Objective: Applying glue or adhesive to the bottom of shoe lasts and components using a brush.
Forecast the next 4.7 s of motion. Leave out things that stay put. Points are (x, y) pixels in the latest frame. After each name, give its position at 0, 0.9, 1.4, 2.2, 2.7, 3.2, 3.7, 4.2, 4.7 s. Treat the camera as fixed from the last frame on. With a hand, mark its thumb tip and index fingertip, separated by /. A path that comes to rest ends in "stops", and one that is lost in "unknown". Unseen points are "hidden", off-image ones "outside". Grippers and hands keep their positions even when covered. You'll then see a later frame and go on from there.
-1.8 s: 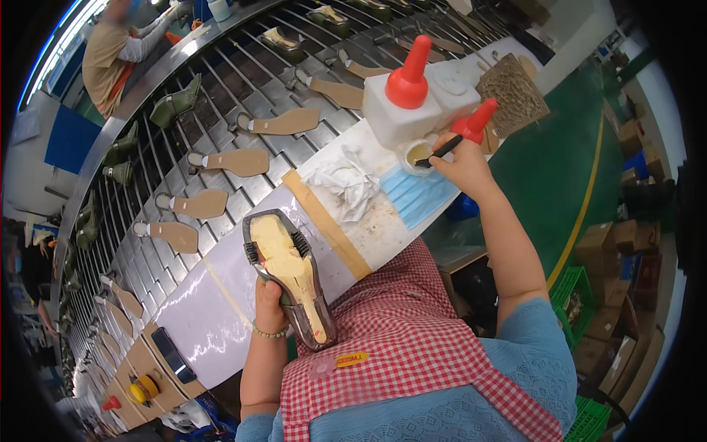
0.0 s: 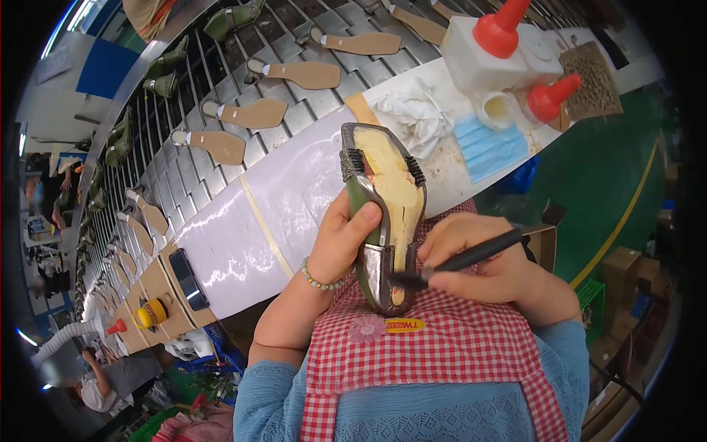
black glue brush: (458, 261) (427, 201) (407, 217) (398, 207) (474, 162) (465, 98) (462, 107) (514, 117) (500, 122)
green shoe on last: (384, 215) (332, 249) (332, 255) (306, 241) outside outside outside stops
green shoe on last: (234, 19) (234, 19) (234, 19) (234, 19) (234, 19) (234, 19) (243, 20) (187, 123) (235, 182)
left hand: (374, 205)/(387, 181) (366, 259)/(328, 221) (364, 268)/(315, 230) (333, 250)/(309, 216) (242, 5)/outside outside (239, 39)/(231, 22) (147, 132)/(172, 108) (264, 198)/(245, 167)
right hand: (436, 283)/(440, 264) (415, 207)/(414, 192) (387, 219)/(391, 209) (382, 223)/(382, 206) (465, 172)/(464, 160) (457, 104)/(456, 100) (457, 113)/(456, 107) (509, 124)/(516, 111) (494, 130)/(500, 120)

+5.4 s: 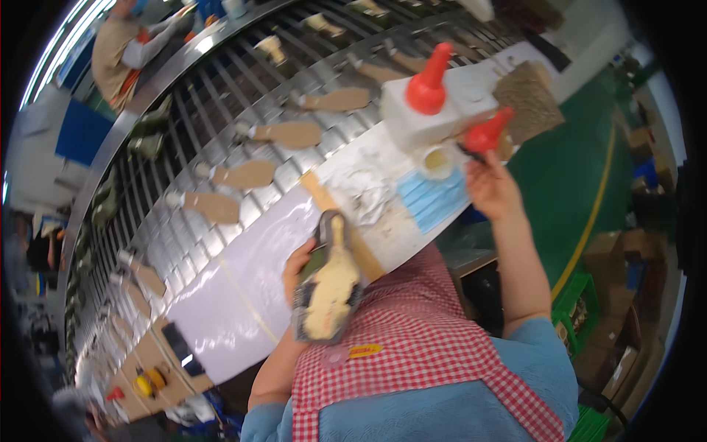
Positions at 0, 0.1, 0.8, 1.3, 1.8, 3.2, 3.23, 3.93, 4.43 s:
black glue brush: (473, 154) (481, 155) (400, 305) (391, 309) (382, 263) (445, 169) (445, 168) (452, 167) (371, 322)
green shoe on last: (328, 278) (339, 276) (346, 278) (336, 283) (310, 291) (277, 287) (274, 288) (277, 294) (308, 300)
left hand: (336, 272)/(309, 253) (344, 271)/(320, 254) (344, 273)/(326, 258) (335, 275)/(316, 257) (303, 331)/(333, 271) (238, 298)/(296, 257) (233, 299)/(292, 255) (234, 296)/(298, 262) (277, 287)/(329, 272)
right hand: (492, 152)/(482, 158) (501, 158)/(489, 160) (381, 314)/(382, 301) (378, 326)/(380, 312) (380, 264)/(376, 250) (441, 176)/(447, 164) (439, 175)/(445, 165) (471, 165)/(461, 173) (360, 335)/(355, 320)

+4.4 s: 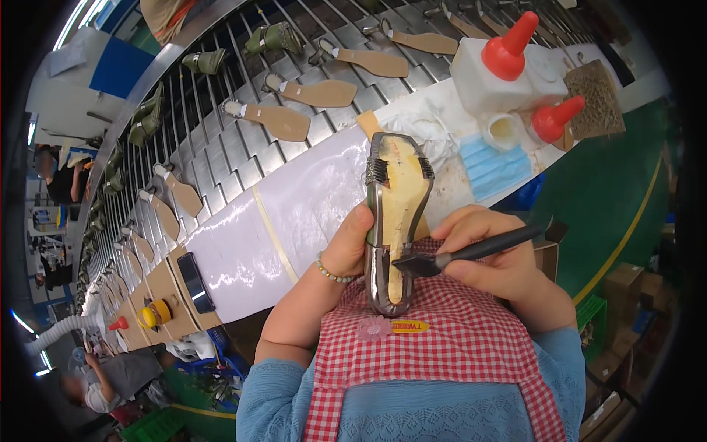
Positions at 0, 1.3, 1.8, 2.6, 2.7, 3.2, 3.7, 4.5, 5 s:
black glue brush: (470, 252) (477, 240) (424, 219) (404, 236) (410, 228) (433, 214) (481, 175) (466, 128) (498, 149)
green shoe on last: (395, 221) (322, 224) (344, 263) (342, 269) (341, 269) (299, 225) (269, 12) (323, 2) (323, 2)
green shoe on last: (273, 39) (273, 39) (273, 39) (273, 39) (273, 39) (273, 39) (273, 39) (273, 39) (247, 31)
left hand: (358, 203)/(408, 202) (344, 263)/(337, 193) (359, 252)/(331, 246) (351, 259)/(328, 254) (348, 257)/(330, 255) (304, 253)/(293, 197) (270, 12)/(264, 2) (279, 20)/(281, 0) (266, 43)/(255, 25)
right hand: (453, 267)/(453, 247) (468, 250)/(470, 226) (412, 227)/(413, 216) (390, 247)/(391, 238) (395, 237)/(397, 228) (424, 218)/(423, 206) (475, 186)/(472, 173) (462, 130)/(460, 129) (496, 154)/(501, 145)

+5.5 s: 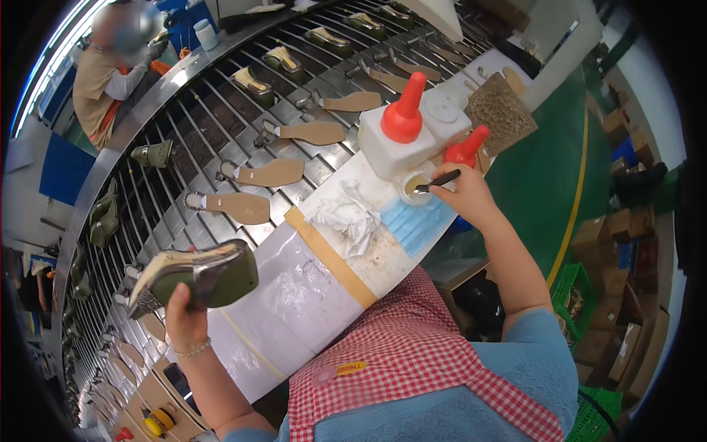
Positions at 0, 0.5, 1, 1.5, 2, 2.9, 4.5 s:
black glue brush: (437, 181) (444, 180) (437, 180) (380, 325) (372, 337) (360, 326) (421, 198)
green shoe on last: (193, 278) (257, 308) (311, 329) (329, 325) (327, 329) (315, 341) (277, 335)
left hand: (179, 285)/(176, 251) (291, 309)/(251, 276) (343, 322)/(284, 296) (353, 321)/(302, 304) (347, 324)/(302, 308) (330, 372)/(328, 322) (248, 343)/(276, 311)
right hand: (438, 189)/(441, 178) (435, 188)/(437, 180) (457, 175)/(450, 186) (369, 341)/(362, 327) (363, 357)/(357, 348) (354, 332)/(348, 314) (415, 207)/(421, 194)

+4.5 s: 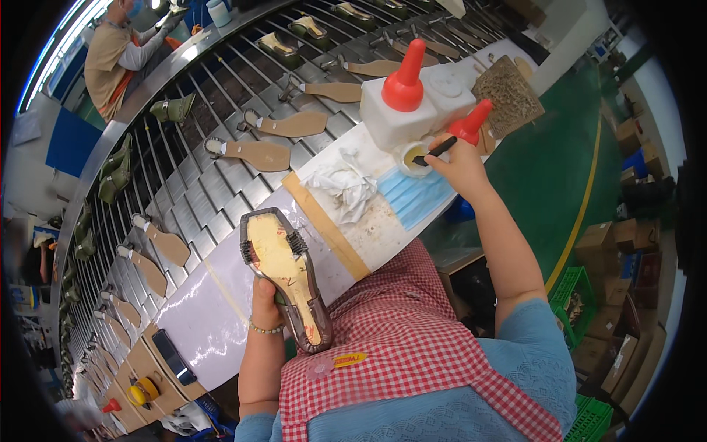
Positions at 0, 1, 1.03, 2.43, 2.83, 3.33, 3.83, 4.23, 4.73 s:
black glue brush: (435, 151) (414, 254) (403, 268) (378, 270) (347, 264) (329, 279) (327, 282) (322, 269) (373, 228)
green shoe on last: (286, 278) (315, 273) (316, 275) (254, 279) (282, 318) (283, 321) (282, 323) (242, 311) (170, 98)
left hand: (255, 282)/(287, 255) (286, 259)/(314, 242) (290, 261)/(315, 245) (256, 292)/(247, 262) (315, 325)/(261, 299) (314, 327)/(263, 304) (313, 329)/(264, 306) (261, 317)/(242, 296) (176, 106)/(168, 90)
right hand: (429, 159)/(435, 148) (425, 248)/(416, 235) (399, 282)/(395, 264) (379, 275)/(370, 255) (337, 271)/(334, 259) (317, 286)/(316, 277) (314, 288)/(315, 280) (310, 283)/(307, 272) (369, 239)/(367, 228)

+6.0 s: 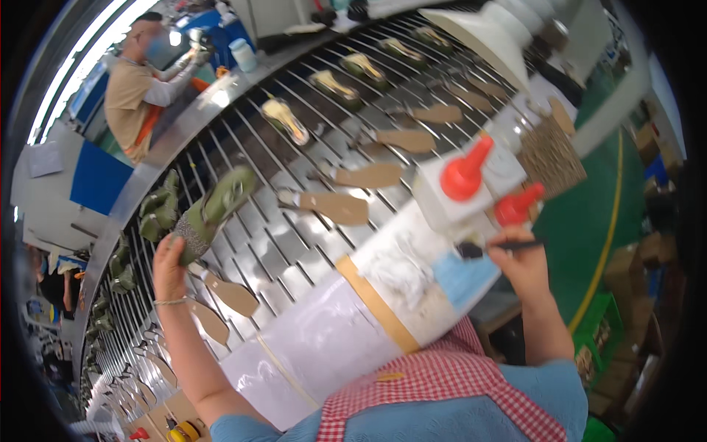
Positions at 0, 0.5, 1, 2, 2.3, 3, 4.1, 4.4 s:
black glue brush: (499, 246) (483, 243) (490, 237) (423, 383) (414, 389) (410, 415) (401, 380) (392, 408)
green shoe on last: (213, 213) (313, 351) (284, 349) (363, 368) (365, 369) (366, 373) (332, 382) (353, 392)
left hand: (177, 237)/(182, 231) (318, 331)/(297, 294) (290, 355)/(286, 333) (385, 370)/(342, 354) (379, 364)/(346, 359) (371, 365)/(346, 360) (312, 411)/(340, 349) (336, 427)/(366, 368)
right hand: (490, 254)/(495, 243) (482, 250)/(485, 238) (485, 245)/(489, 234) (414, 393)/(412, 381) (401, 399)/(399, 389) (397, 416)/(398, 413) (410, 377)/(400, 367) (376, 413)/(380, 404)

